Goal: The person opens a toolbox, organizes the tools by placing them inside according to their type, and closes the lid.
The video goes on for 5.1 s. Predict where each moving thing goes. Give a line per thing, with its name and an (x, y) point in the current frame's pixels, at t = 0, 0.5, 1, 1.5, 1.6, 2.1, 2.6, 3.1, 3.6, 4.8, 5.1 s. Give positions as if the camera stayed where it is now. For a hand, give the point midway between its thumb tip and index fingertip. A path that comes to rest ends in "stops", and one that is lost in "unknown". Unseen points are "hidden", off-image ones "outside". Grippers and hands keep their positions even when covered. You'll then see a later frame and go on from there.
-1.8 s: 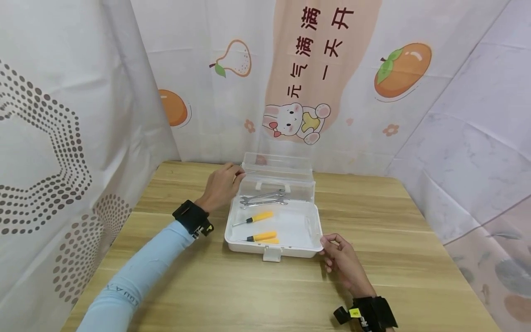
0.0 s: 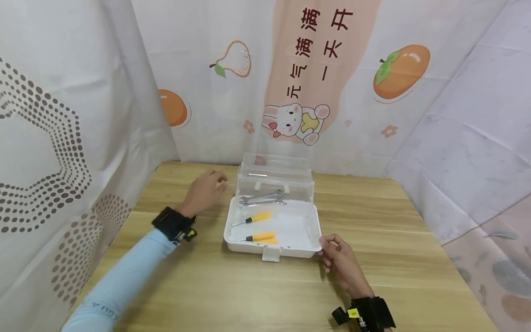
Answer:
long metal hex key: hidden (202, 203) (202, 203) (206, 203) (208, 205) (209, 210) (204, 202) (201, 197) (202, 194) (210, 188) (213, 187)
left hand: (230, 184) (196, 214) (197, 215) (203, 216) (203, 216) (204, 216) (203, 208) (201, 204) (201, 200) (208, 194) (211, 192)

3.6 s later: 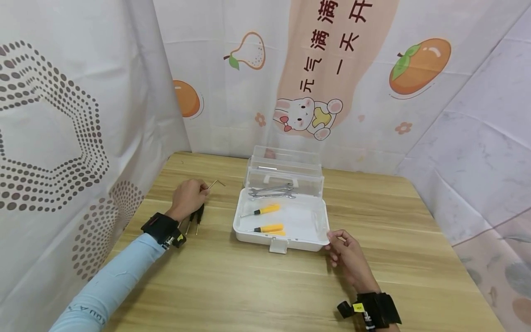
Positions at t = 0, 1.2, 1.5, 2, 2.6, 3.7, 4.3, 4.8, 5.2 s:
long metal hex key: (212, 185) (220, 180) (223, 178) (226, 177) (230, 175) (234, 171) (237, 171) (240, 168) (242, 168)
left hand: (212, 191) (218, 185) (221, 184) (224, 182) (227, 180) (231, 177) (234, 176) (238, 173) (239, 173)

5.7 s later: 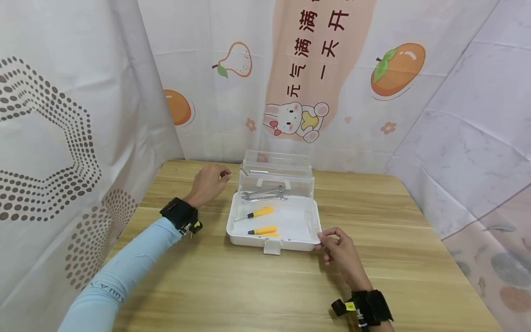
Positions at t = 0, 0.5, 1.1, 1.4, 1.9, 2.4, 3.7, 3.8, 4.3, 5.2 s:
long metal hex key: (236, 172) (240, 171) (244, 170) (246, 170) (249, 169) (253, 166) (264, 168) stops
left hand: (234, 176) (237, 175) (241, 173) (244, 173) (246, 172) (251, 170) (263, 169) (264, 170) (232, 181) (185, 229)

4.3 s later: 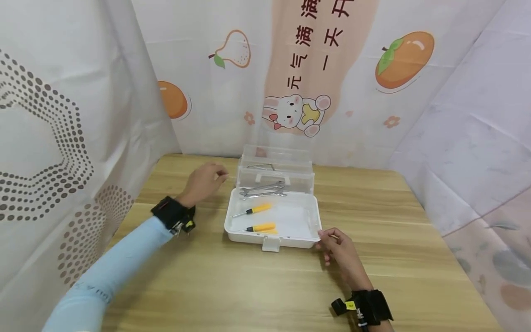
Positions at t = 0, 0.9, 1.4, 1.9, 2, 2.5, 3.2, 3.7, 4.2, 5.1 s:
small black screwdriver: hidden (184, 214) (186, 214) (187, 214) (188, 214) (193, 206) (194, 202) (196, 202) (194, 201) (201, 197)
left hand: (230, 178) (182, 227) (182, 230) (184, 228) (184, 228) (189, 218) (190, 214) (189, 212) (187, 212) (193, 207)

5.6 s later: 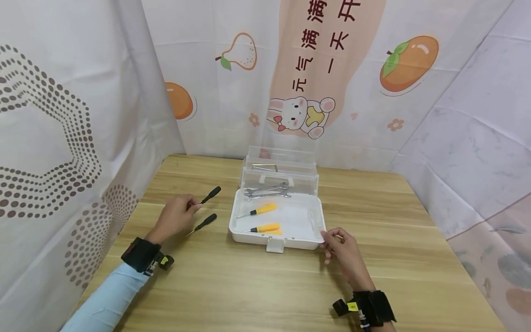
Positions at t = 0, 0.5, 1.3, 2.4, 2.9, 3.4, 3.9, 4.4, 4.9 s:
small black screwdriver: (209, 196) (212, 190) (216, 186) (221, 179) (226, 175) (228, 173) (229, 172) stops
left hand: (203, 207) (205, 201) (209, 197) (213, 188) (218, 184) (220, 182) (222, 182) stops

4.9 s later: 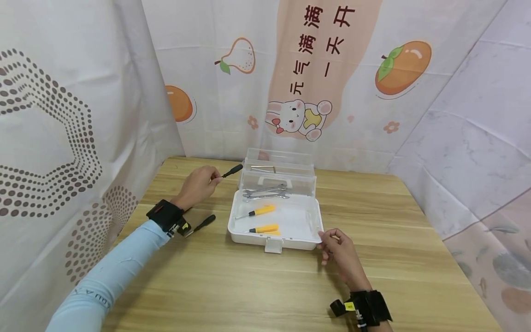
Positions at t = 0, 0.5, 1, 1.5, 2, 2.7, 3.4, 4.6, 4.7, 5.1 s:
small black screwdriver: (231, 172) (232, 169) (233, 166) (233, 163) (233, 164) (234, 162) (235, 161) (244, 160) stops
left hand: (224, 180) (225, 178) (225, 175) (226, 172) (226, 172) (227, 171) (229, 169) (237, 166) stops

